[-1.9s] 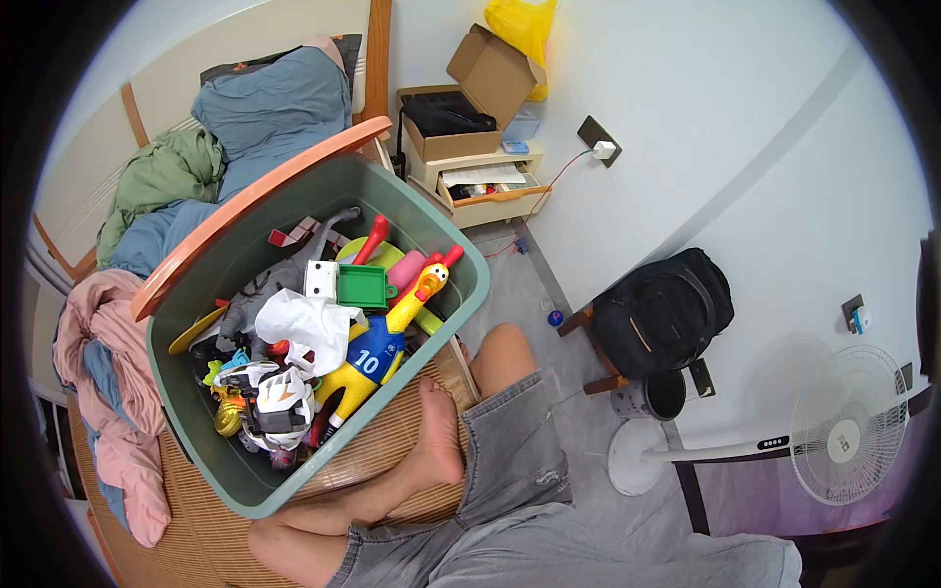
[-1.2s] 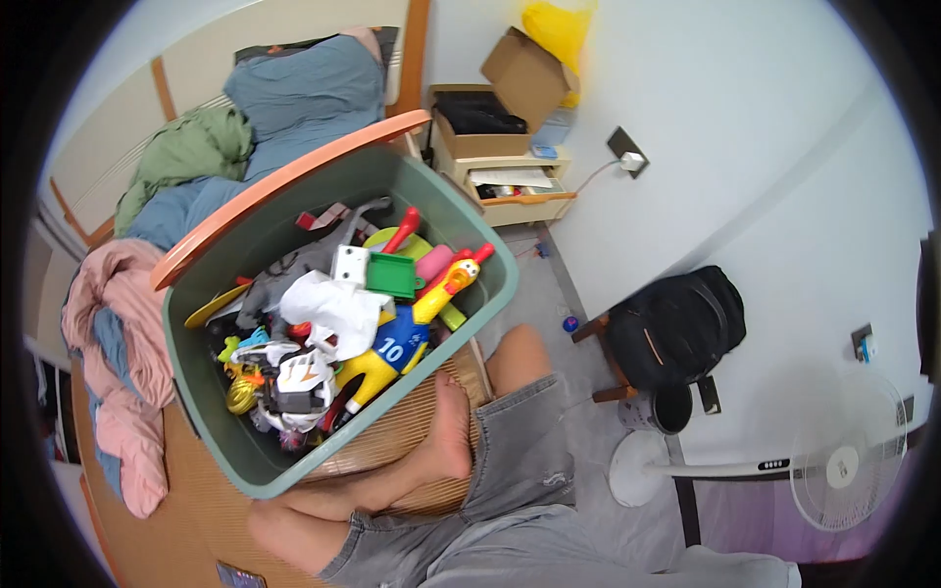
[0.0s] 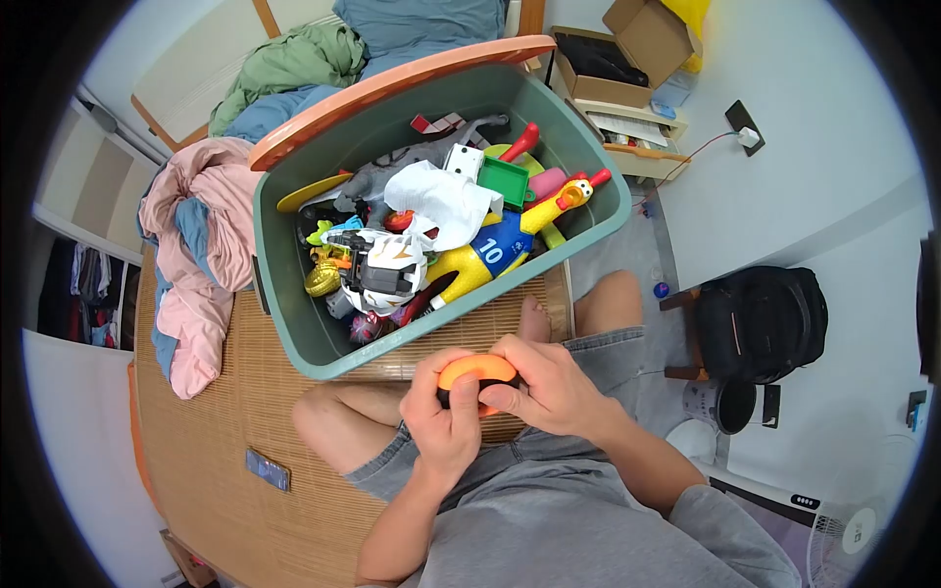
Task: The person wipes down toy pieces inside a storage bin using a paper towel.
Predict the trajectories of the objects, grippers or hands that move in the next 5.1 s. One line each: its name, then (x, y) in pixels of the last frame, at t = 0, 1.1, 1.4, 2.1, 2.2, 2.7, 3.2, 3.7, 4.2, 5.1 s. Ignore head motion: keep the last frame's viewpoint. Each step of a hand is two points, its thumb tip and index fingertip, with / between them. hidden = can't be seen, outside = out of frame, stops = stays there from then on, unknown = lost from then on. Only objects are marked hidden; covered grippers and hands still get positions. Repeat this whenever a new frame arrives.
orange and black round toy: (478, 382) (459, 367) (454, 370) (451, 380) (448, 389) (460, 394) (498, 373) (462, 394) (463, 404) (462, 404)
small black toy key: hidden (524, 347) hidden hidden hidden hidden (440, 390) (438, 384) (437, 404) (427, 406)
left hand: (474, 369)/(466, 353) (435, 353)/(453, 337) (430, 363)/(472, 339) (436, 367)/(454, 355) (442, 377)/(456, 367) (466, 385)/(472, 374) (434, 387)/(444, 364) (439, 398)/(428, 376) (442, 414)/(434, 413) (432, 426)/(417, 417)
right hand: (483, 395)/(496, 367) (541, 314)/(522, 337) (494, 378)/(483, 376) (507, 369)/(505, 368) (519, 363)/(516, 364) (506, 375)/(503, 374) (525, 367)/(518, 368) (492, 379)/(470, 396) (489, 388)/(466, 411) (484, 384)/(472, 424)

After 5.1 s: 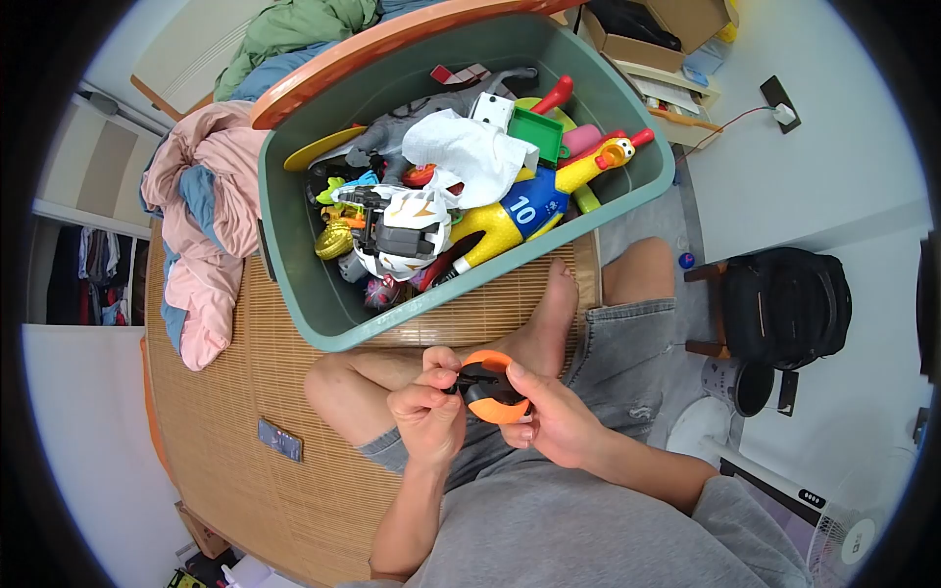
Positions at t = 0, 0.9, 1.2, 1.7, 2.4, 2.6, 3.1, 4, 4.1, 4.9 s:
orange and black round toy: (493, 387) (487, 390) (484, 388) (461, 377) (299, 362) (296, 343) (246, 376) stops
small black toy key: (451, 387) (450, 387) (484, 390) (526, 392) hidden hidden hidden hidden hidden hidden
left hand: (456, 409)/(440, 400) (456, 407)/(439, 402) (444, 402)/(441, 361) (437, 360)/(462, 352) (308, 355)/(294, 348) (300, 337)/(294, 335) (314, 368)/(297, 360) (278, 421)/(256, 432) (278, 423)/(256, 433) (283, 437)/(258, 442)
right hand: (515, 361)/(499, 405) (505, 366)/(468, 381) (505, 370)/(478, 389) (486, 404)/(494, 369) (591, 351)/(594, 353) (653, 352)/(648, 356) (660, 446)/(658, 452) (646, 420)/(642, 427) (646, 422)/(642, 430) (634, 410)/(630, 418)

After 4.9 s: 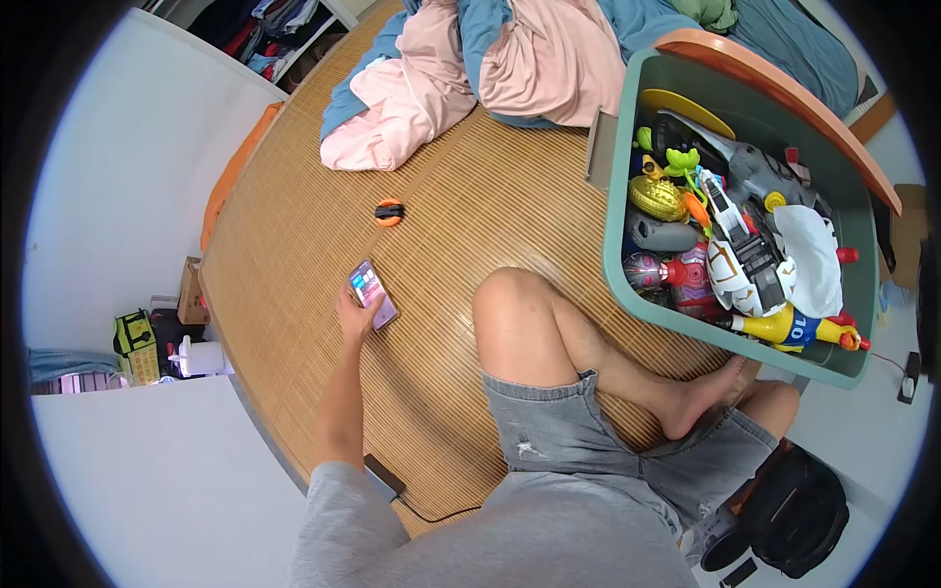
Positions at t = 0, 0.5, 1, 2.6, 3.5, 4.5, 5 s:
left hand: (381, 296)/(346, 280) (392, 297)/(352, 285) (363, 283)/(335, 288) unknown
right hand: (669, 499)/(659, 502) (669, 499)/(659, 502) (666, 521)/(656, 520) unknown

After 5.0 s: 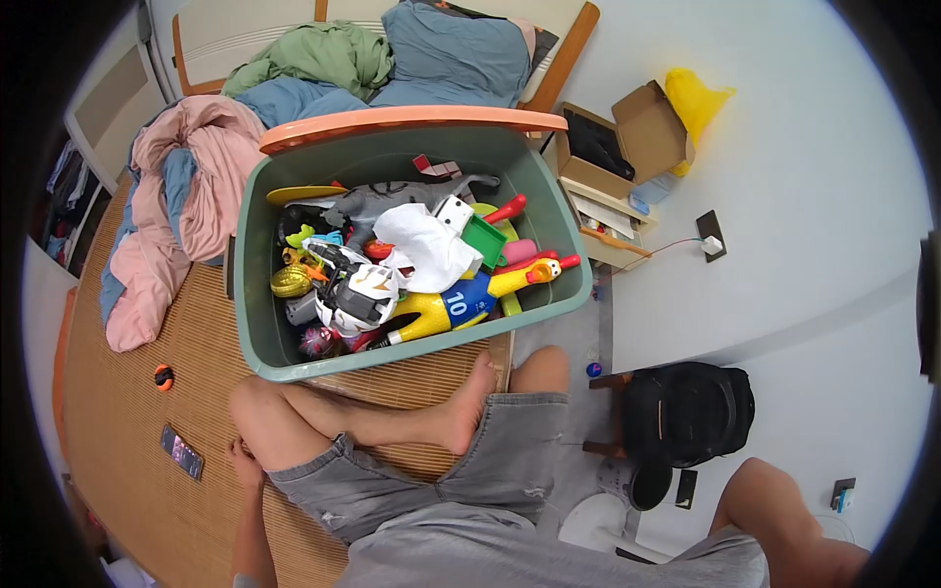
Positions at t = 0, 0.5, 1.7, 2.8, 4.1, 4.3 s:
white paper towel: (426, 247) (426, 247) (406, 245) (491, 223) (404, 250) (405, 253)
white and gold winged robot toy: (354, 291) (354, 291) (353, 293) (355, 260) (350, 273) (351, 273)
left hand: (254, 445)/(240, 435) (241, 433)/(221, 420) (368, 331)/(325, 258) (372, 324)/(324, 267) (349, 284)/(344, 265) (360, 290)/(344, 264)

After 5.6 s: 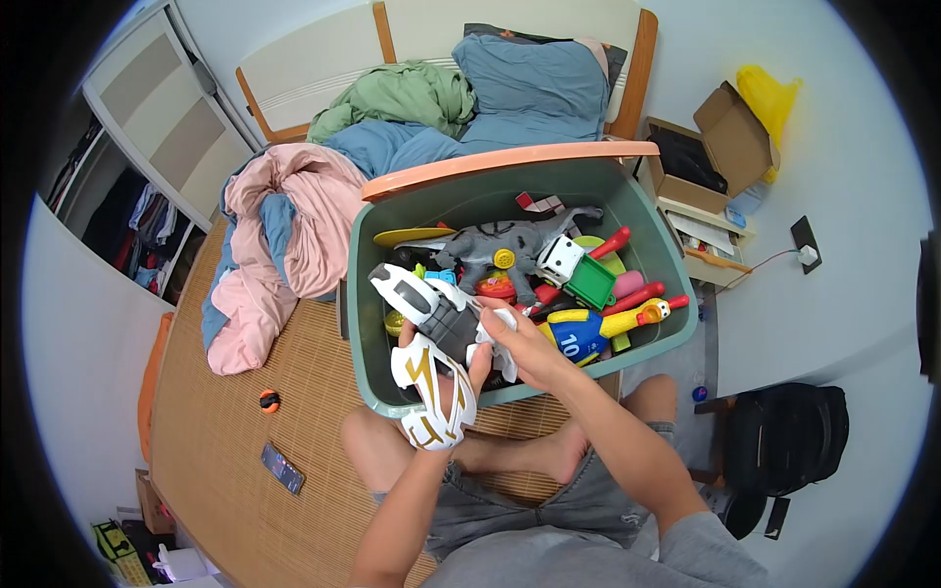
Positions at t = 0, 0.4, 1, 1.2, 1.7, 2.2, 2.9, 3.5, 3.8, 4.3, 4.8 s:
white paper towel: (498, 335) (517, 321) (525, 308) (540, 307) (550, 302) (534, 306) (521, 311) (522, 308) (528, 308) (532, 306) (528, 316)
white and gold winged robot toy: (448, 332) (451, 325) (447, 328) (448, 325) (466, 317) (469, 318) (457, 319) (457, 318) (461, 318) stops
left hand: (490, 348)/(421, 308) (483, 340)/(443, 310) (478, 344)/(436, 314) (478, 341)/(436, 312) (518, 344)/(458, 302) (515, 346)/(446, 305) (512, 353)/(443, 307) (515, 355)/(444, 307) (516, 351)/(446, 305) (512, 352)/(455, 308) (510, 358)/(461, 303)
right hand: (484, 311)/(471, 304) (501, 316)/(501, 287) (508, 310)/(513, 277) (519, 312)/(544, 266) (527, 304)/(559, 268) (504, 312)/(534, 275) (504, 311)/(510, 279) (504, 310)/(505, 280) (508, 305)/(507, 281) (507, 303)/(506, 283) (509, 313)/(507, 282)

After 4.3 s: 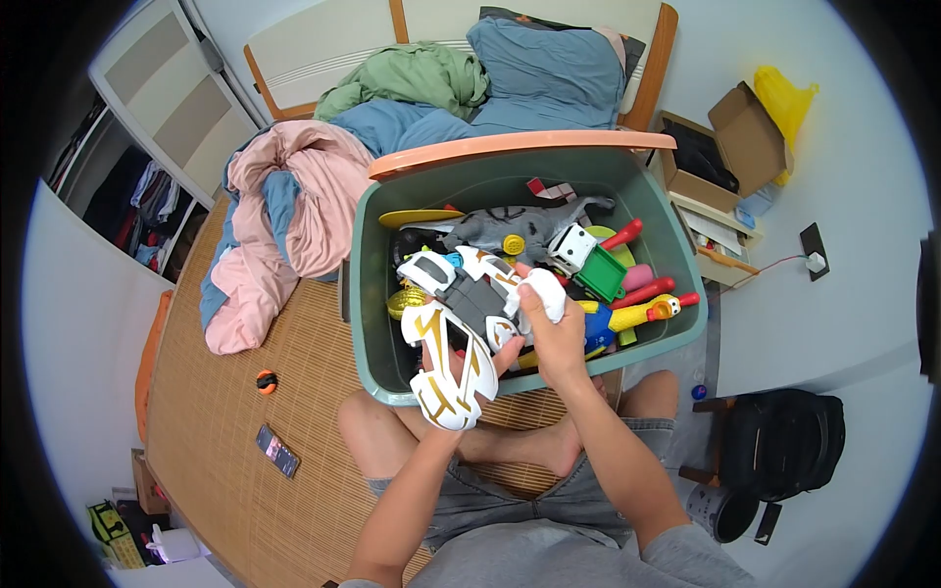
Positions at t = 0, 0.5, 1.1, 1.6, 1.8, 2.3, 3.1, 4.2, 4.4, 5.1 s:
white paper towel: (543, 295) (539, 306) (550, 289) (553, 287) (565, 284) (563, 291) (500, 309) (533, 300) (511, 313) (514, 311)
white and gold winged robot toy: (470, 303) (475, 308) (482, 300) (491, 285) (499, 278) (504, 273) (461, 284) (476, 301) (464, 307) (459, 305)
left hand: (520, 342)/(464, 294) (517, 347)/(470, 289) (503, 343)/(473, 302) (499, 340)/(464, 296) (495, 334)/(461, 303) (486, 345)/(433, 303) (486, 340)/(461, 347) (518, 343)/(502, 324) (509, 343)/(492, 322) (507, 341)/(492, 320)
right hand: (518, 291)/(517, 270) (519, 301)/(519, 269) (537, 282)/(533, 272) (529, 289)/(526, 268) (533, 286)/(536, 263) (551, 277)/(531, 263) (499, 323)/(515, 278) (537, 322)/(535, 276) (514, 330)/(510, 303) (509, 324)/(505, 308)

